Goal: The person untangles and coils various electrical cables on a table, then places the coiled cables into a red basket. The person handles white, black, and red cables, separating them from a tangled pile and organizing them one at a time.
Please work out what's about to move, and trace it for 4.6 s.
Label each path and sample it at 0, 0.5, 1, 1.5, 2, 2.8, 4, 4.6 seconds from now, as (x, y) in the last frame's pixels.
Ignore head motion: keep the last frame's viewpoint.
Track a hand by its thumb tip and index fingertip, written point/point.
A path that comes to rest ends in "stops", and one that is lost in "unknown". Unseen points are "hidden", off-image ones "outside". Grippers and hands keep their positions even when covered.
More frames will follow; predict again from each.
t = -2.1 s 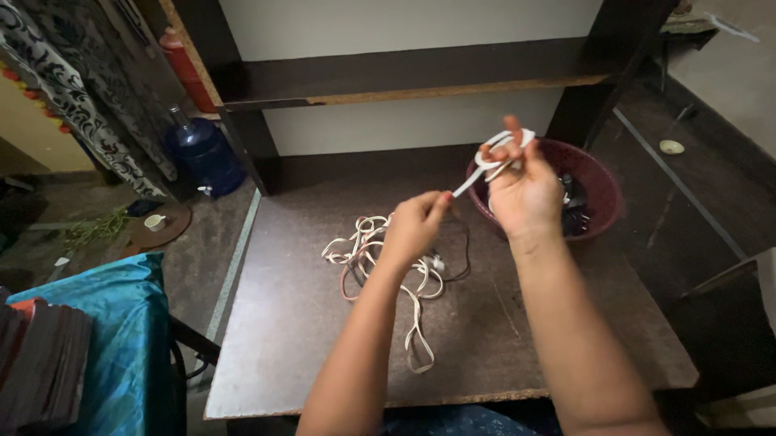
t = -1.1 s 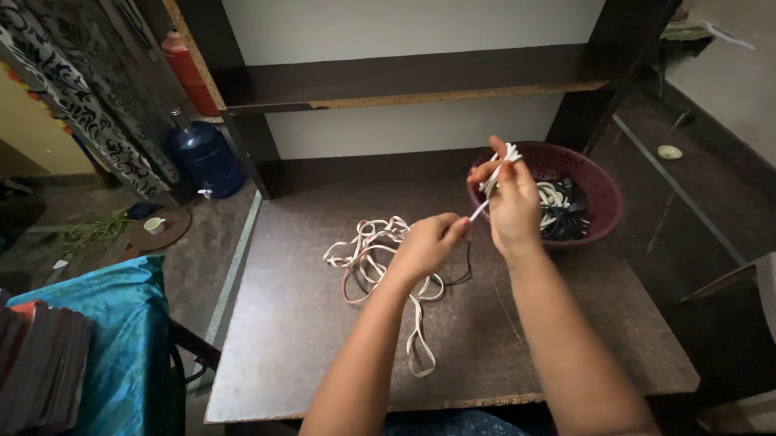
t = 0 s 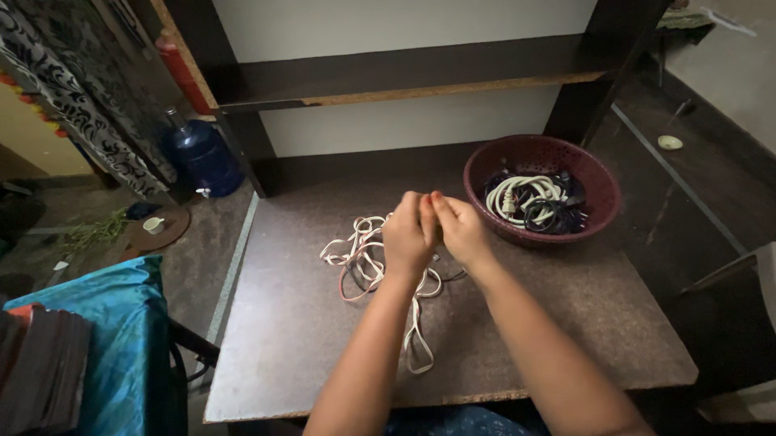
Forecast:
white cable: (433, 224) (428, 228) (586, 170) (583, 205) stops
thin black cable: (456, 276) (456, 276) (456, 276) (456, 276) (456, 276) (423, 249) hidden hidden
left hand: (426, 199)/(425, 202) (419, 197)/(410, 204) (390, 197)/(384, 193) (395, 195)/(390, 194) (391, 196)/(386, 196) (392, 202)/(388, 203) (472, 218)/(450, 172) (445, 194)/(443, 208)
right hand: (435, 199)/(426, 211) (434, 217)/(429, 202) (597, 164)/(596, 156) (579, 197)/(577, 190) (589, 187)/(588, 176) (426, 251)/(432, 238) (486, 168)/(457, 149) (496, 182)/(480, 178)

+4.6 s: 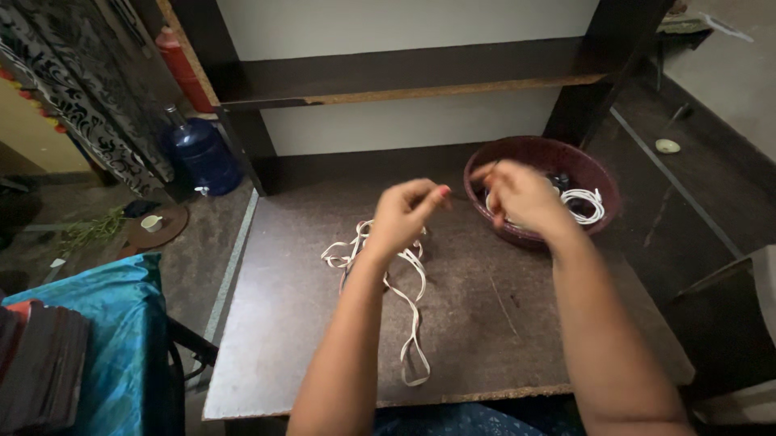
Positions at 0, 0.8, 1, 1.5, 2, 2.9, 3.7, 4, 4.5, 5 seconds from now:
thin black cable: (470, 194) (505, 177) (467, 206) (521, 172) (460, 217) (481, 187) (448, 217) (448, 235) (519, 205) (500, 205)
left hand: (447, 191)/(444, 205) (478, 215)/(464, 219) (459, 192)/(447, 205) (471, 216)/(467, 231) (432, 180)/(427, 207) (455, 202)/(466, 203) (436, 205)/(432, 212) (433, 208)/(430, 213) (413, 197)/(405, 189) (363, 188)/(361, 186)
right hand: (497, 180)/(481, 176) (501, 166)/(505, 139) (472, 191)/(466, 217) (536, 146)/(516, 131) (466, 205)/(449, 235) (510, 165)/(492, 197) (457, 206)/(445, 184) (451, 218)/(442, 204) (517, 179)/(516, 170) (495, 190)/(499, 169)

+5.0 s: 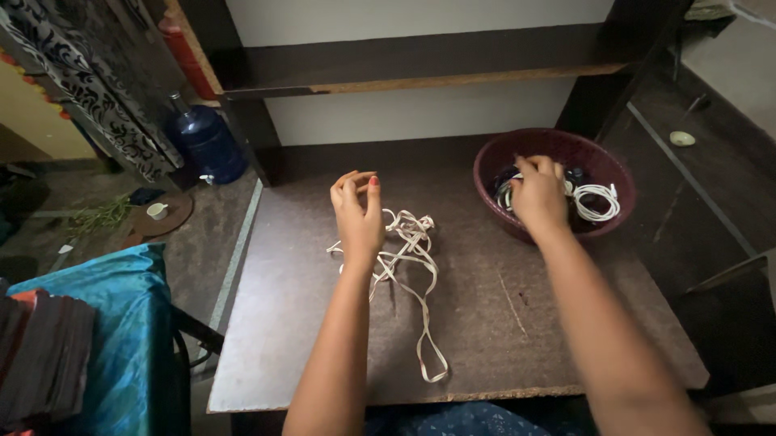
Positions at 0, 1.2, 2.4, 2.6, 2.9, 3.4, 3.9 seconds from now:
thin black cable: (514, 199) (558, 206) stops
white and red twisted cable: (403, 260) (421, 232) (427, 238) (396, 230) (419, 238) (410, 217) (404, 141)
left hand: (374, 179)/(372, 177) (431, 219)/(410, 187) (439, 183)/(426, 147) (466, 176)/(459, 145) (444, 168)/(455, 160) (469, 217)/(467, 222) (437, 139)/(424, 131)
right hand: (510, 183)/(515, 161) (459, 169)/(450, 163) (536, 141)/(514, 111) (499, 171)/(481, 130) (480, 185)/(453, 188) (525, 138)/(535, 109) (446, 141)/(435, 160)

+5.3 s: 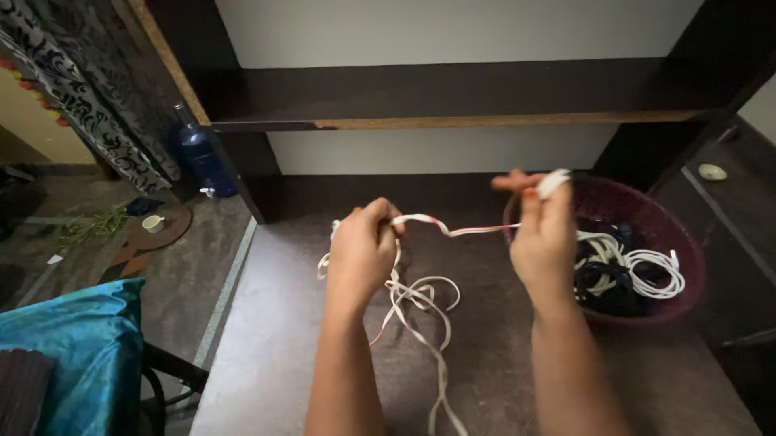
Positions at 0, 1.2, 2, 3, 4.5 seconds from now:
white and red twisted cable: (418, 272) (449, 278) (463, 260) (470, 253) (469, 276)
left hand: (387, 221)/(395, 223) (459, 245)/(456, 236) (457, 228)/(443, 233) (400, 255)/(388, 228) (451, 252)/(449, 206)
right hand: (532, 189)/(524, 186) (552, 187)/(548, 171) (541, 189)/(493, 204) (606, 186)/(565, 204) (641, 192)/(583, 210)

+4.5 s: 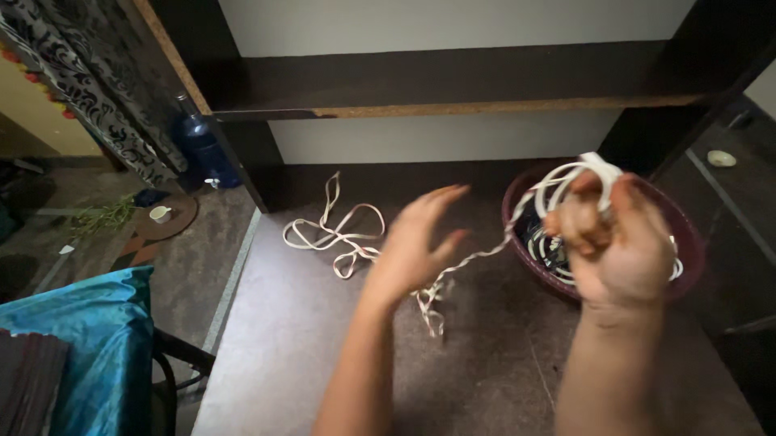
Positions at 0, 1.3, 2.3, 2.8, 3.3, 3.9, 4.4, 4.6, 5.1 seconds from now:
white and red twisted cable: (467, 260) (475, 238) (466, 255) (462, 248) (459, 271) (448, 280) (415, 240) (392, 237) (338, 234)
left hand: (451, 238)/(449, 193) (483, 244)/(463, 226) (460, 192)/(467, 213) (452, 192)/(467, 179) (478, 213)/(484, 216) (466, 224)/(490, 252) (369, 186)/(401, 196) (321, 186)/(355, 187) (208, 200)/(240, 191)
right hand: (638, 175)/(580, 193) (516, 227)/(475, 262) (476, 220)/(470, 243) (483, 210)/(471, 212) (479, 210)/(464, 198) (478, 222)/(477, 215) (424, 264)/(424, 249) (415, 272)/(406, 274) (470, 292)/(453, 255)

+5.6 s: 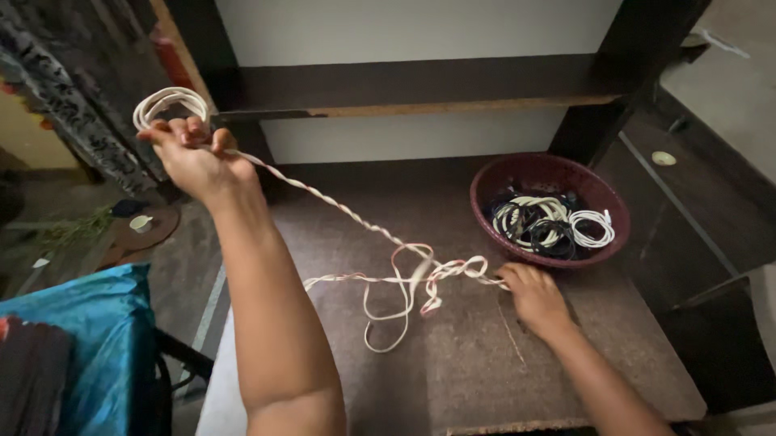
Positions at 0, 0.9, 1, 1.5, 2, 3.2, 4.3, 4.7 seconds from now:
white and red twisted cable: (364, 230) (424, 237) (435, 237) (443, 260) (434, 262) (441, 289) (412, 274) (426, 251)
left hand: (137, 136)/(164, 123) (378, 125)/(402, 135) (387, 147)/(408, 160) (428, 211)/(439, 210) (401, 200)/(419, 205) (427, 211)/(444, 244) (332, 189)/(361, 195) (251, 146)/(279, 137)
right hand: (511, 286)/(498, 267) (435, 232)/(425, 234) (454, 225)/(447, 234) (453, 212)/(442, 199) (435, 249)/(442, 238) (452, 213)/(448, 225) (453, 293)/(451, 282) (527, 296)/(517, 294)

